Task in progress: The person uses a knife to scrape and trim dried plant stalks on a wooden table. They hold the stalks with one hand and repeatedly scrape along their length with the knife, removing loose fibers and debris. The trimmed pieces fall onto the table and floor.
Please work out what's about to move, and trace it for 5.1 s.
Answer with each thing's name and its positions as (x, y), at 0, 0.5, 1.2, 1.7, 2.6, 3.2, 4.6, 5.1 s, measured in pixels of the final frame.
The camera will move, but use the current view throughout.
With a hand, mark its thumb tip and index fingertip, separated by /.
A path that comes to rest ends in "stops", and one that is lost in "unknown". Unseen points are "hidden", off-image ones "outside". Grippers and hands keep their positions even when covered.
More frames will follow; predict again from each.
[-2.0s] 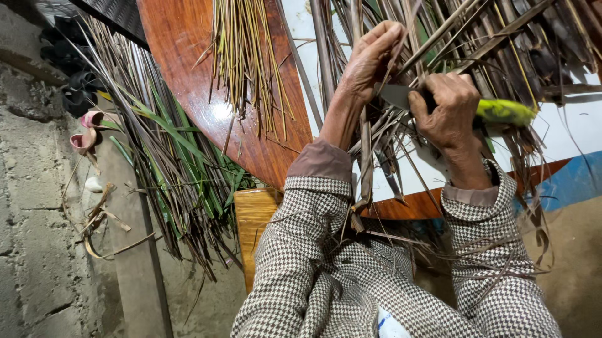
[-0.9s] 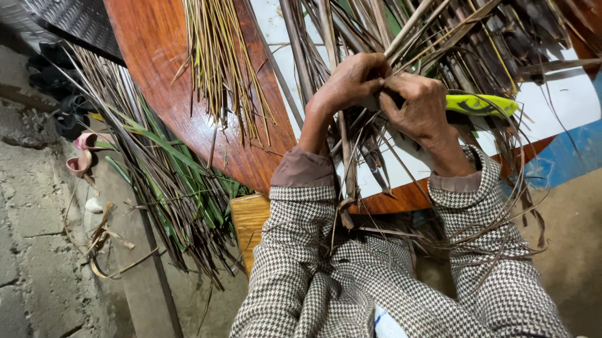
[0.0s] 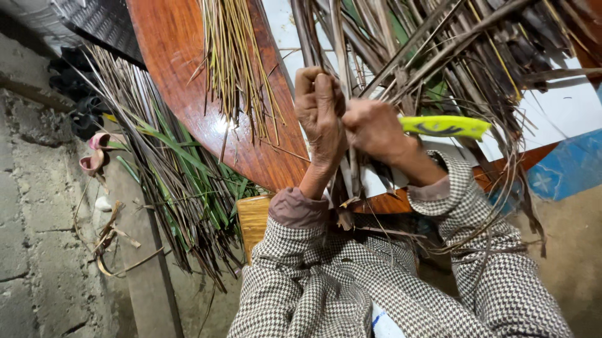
knife with lime-green handle: (406, 124) (402, 133) (398, 103) (383, 115) (363, 135) stops
thin dried palm stalk: (344, 105) (326, 117) (343, 112) (342, 109) (334, 101) (337, 88) (346, 81) (346, 82)
left hand: (320, 76)/(328, 76) (297, 96)/(302, 98) (317, 115)/(314, 118) (317, 123)/(312, 124) (316, 120)/(312, 119) (323, 104)/(324, 106) (329, 90)/(329, 101) (336, 89)/(338, 85)
right hand: (349, 126)/(348, 126) (353, 137)/(339, 108) (395, 106)/(379, 90) (378, 74)/(366, 64) (351, 112)/(339, 87) (346, 117)/(333, 93) (352, 115)/(336, 90) (350, 118)/(336, 89)

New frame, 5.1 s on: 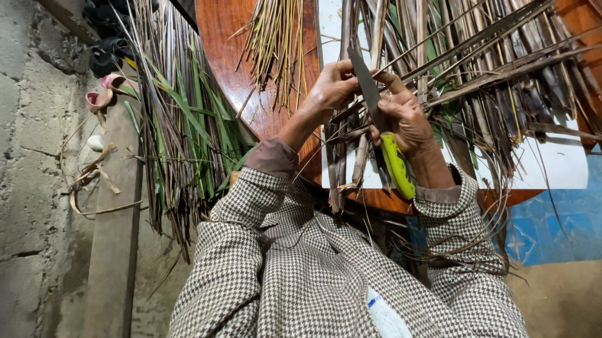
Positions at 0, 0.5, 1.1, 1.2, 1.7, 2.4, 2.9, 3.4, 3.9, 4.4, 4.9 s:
knife with lime-green handle: (382, 126) (380, 129) (382, 126) (381, 126) (393, 120) (399, 119) (423, 108) (422, 112) (399, 125) (397, 128) (396, 129)
thin dried palm stalk: (381, 70) (377, 76) (384, 82) (385, 82) (387, 84) (391, 82) (399, 83) (400, 87) (404, 74) (397, 77) (396, 81)
left hand: (370, 76)/(372, 74) (362, 81)/(363, 87) (372, 92)/(368, 90) (368, 93)/(364, 91) (364, 97)/(362, 101) (361, 100)/(361, 98) (343, 112)/(339, 118) (363, 105)/(361, 111) (385, 87)/(383, 94) (376, 86)/(369, 90) (379, 95)/(373, 96)
right hand: (376, 101)/(371, 74) (374, 107)/(370, 82) (376, 105)/(374, 87) (375, 104)/(372, 88) (388, 92)/(387, 78) (395, 95)/(393, 80) (422, 81)/(422, 70) (418, 83)/(418, 67) (394, 102)/(389, 82) (392, 107)/(383, 81) (390, 108)/(383, 89)

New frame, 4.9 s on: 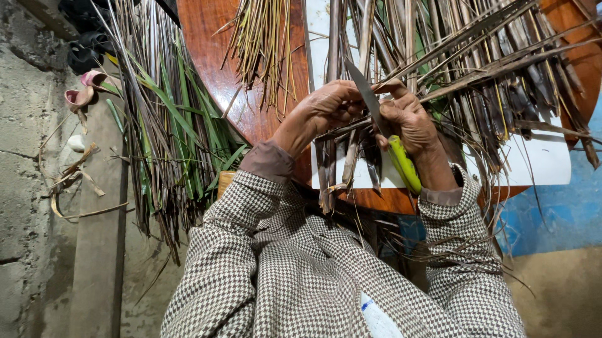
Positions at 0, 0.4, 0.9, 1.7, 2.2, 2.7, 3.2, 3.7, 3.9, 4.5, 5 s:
knife with lime-green handle: (386, 129) (390, 124) (413, 110) (401, 117) (400, 118) (408, 115) (394, 124) (406, 118) (403, 120) (410, 116) (404, 122)
thin dried palm stalk: (386, 80) (389, 84) (388, 92) (395, 81) (397, 79) (393, 86) (386, 83) (373, 87) (376, 85) (381, 90) (383, 91)
left hand: (368, 94)/(363, 94) (367, 99)/(366, 104) (354, 114)/(351, 121) (380, 92)/(382, 93) (378, 95)/(376, 99) (371, 101)/(370, 102) (371, 94)/(372, 93) (360, 84)/(357, 86) (360, 89)/(360, 85) (360, 101)/(360, 95) (370, 97)/(369, 94)
right hand: (380, 108)/(372, 88) (385, 100)/(384, 83) (413, 85)/(415, 72) (399, 95)/(402, 80) (397, 94)/(398, 82) (406, 91)/(408, 79) (388, 103)/(386, 85) (406, 89)/(412, 55) (398, 96)/(421, 56) (412, 91)/(412, 76) (403, 96)/(402, 81)

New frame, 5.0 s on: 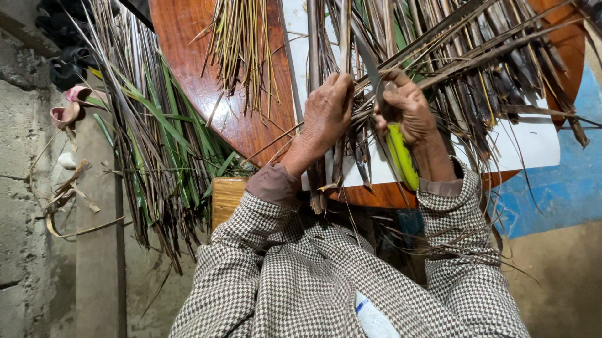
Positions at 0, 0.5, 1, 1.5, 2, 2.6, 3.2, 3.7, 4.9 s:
knife with lime-green handle: (388, 115) (401, 107) (409, 103) (388, 118) (381, 122) (396, 113) (402, 108) (381, 123) (404, 111)
thin dried palm stalk: (365, 86) (362, 90) (354, 94) (361, 91) (362, 90) (365, 94) (359, 98) (363, 90) (356, 104)
left hand: (352, 94)/(351, 91) (337, 107)/(337, 99) (322, 110)/(320, 113) (357, 96)/(353, 95) (361, 90)/(366, 87) (354, 108)/(354, 109) (339, 107)/(338, 110) (356, 92)/(358, 86) (335, 119)/(332, 123)
right hand: (385, 90)/(383, 74) (397, 80)/(398, 66) (408, 78)/(406, 64) (382, 96)/(378, 76) (374, 101)/(371, 87) (390, 87)/(389, 78) (398, 82)/(397, 68) (372, 107)/(369, 89) (399, 87)/(400, 70)

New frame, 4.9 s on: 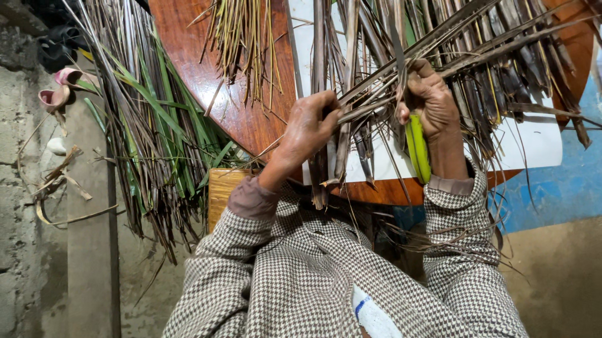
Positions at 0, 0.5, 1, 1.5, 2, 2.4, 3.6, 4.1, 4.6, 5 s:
knife with lime-green handle: (410, 106) (403, 110) (398, 111) (395, 111) (396, 112) (395, 112) (391, 116) (395, 112) (395, 114) (406, 108)
thin dried palm stalk: (362, 98) (365, 89) (377, 67) (338, 18) (354, 42) (355, 40) (355, 43) (369, 71) (370, 81) (360, 91)
left hand: (340, 113)/(337, 117) (351, 93)/(346, 100) (373, 73)/(375, 79) (329, 22)/(329, 30) (347, 43)/(347, 49) (347, 43)/(345, 50) (343, 45)/(345, 51) (364, 76)/(366, 83) (371, 83)/(373, 84) (354, 98)/(354, 102)
right hand: (407, 81)/(408, 63) (401, 85)/(402, 63) (395, 88)/(391, 69) (390, 94)/(389, 75) (392, 93)/(390, 72) (390, 94)/(389, 75) (386, 96)/(384, 78) (391, 95)/(385, 67) (390, 95)/(384, 75) (402, 85)/(399, 71)

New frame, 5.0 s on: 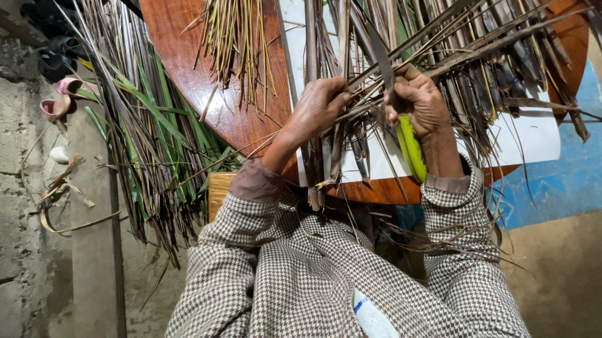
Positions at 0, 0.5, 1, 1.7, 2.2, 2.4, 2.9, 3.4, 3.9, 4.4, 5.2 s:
knife with lime-green handle: (400, 107) (404, 103) (397, 108) (385, 116) (382, 117) (383, 118) (383, 117) (384, 119) (387, 117) (390, 114) (394, 113)
thin dried palm stalk: (354, 92) (322, 106) (341, 94) (334, 37) (342, 45) (346, 52) (342, 43) (349, 56) (373, 81) (378, 86) (368, 98)
left hand: (348, 99)/(348, 103) (317, 113)/(316, 115) (342, 94)/(337, 99) (323, 38)/(328, 46) (335, 45)/(338, 55) (341, 53)/(345, 59) (335, 40)/(336, 50) (347, 55)/(353, 60) (373, 76)/(372, 92) (369, 91)/(372, 92) (339, 114)/(336, 119)
right hand: (395, 84)/(391, 71) (401, 79)/(396, 68) (393, 84)/(384, 61) (379, 97)/(379, 85) (377, 101)/(375, 86) (377, 101)/(375, 87) (377, 100)/(376, 87) (378, 102)/(378, 88) (381, 99)/(376, 75) (384, 95)/(381, 81) (388, 90)/(386, 81)

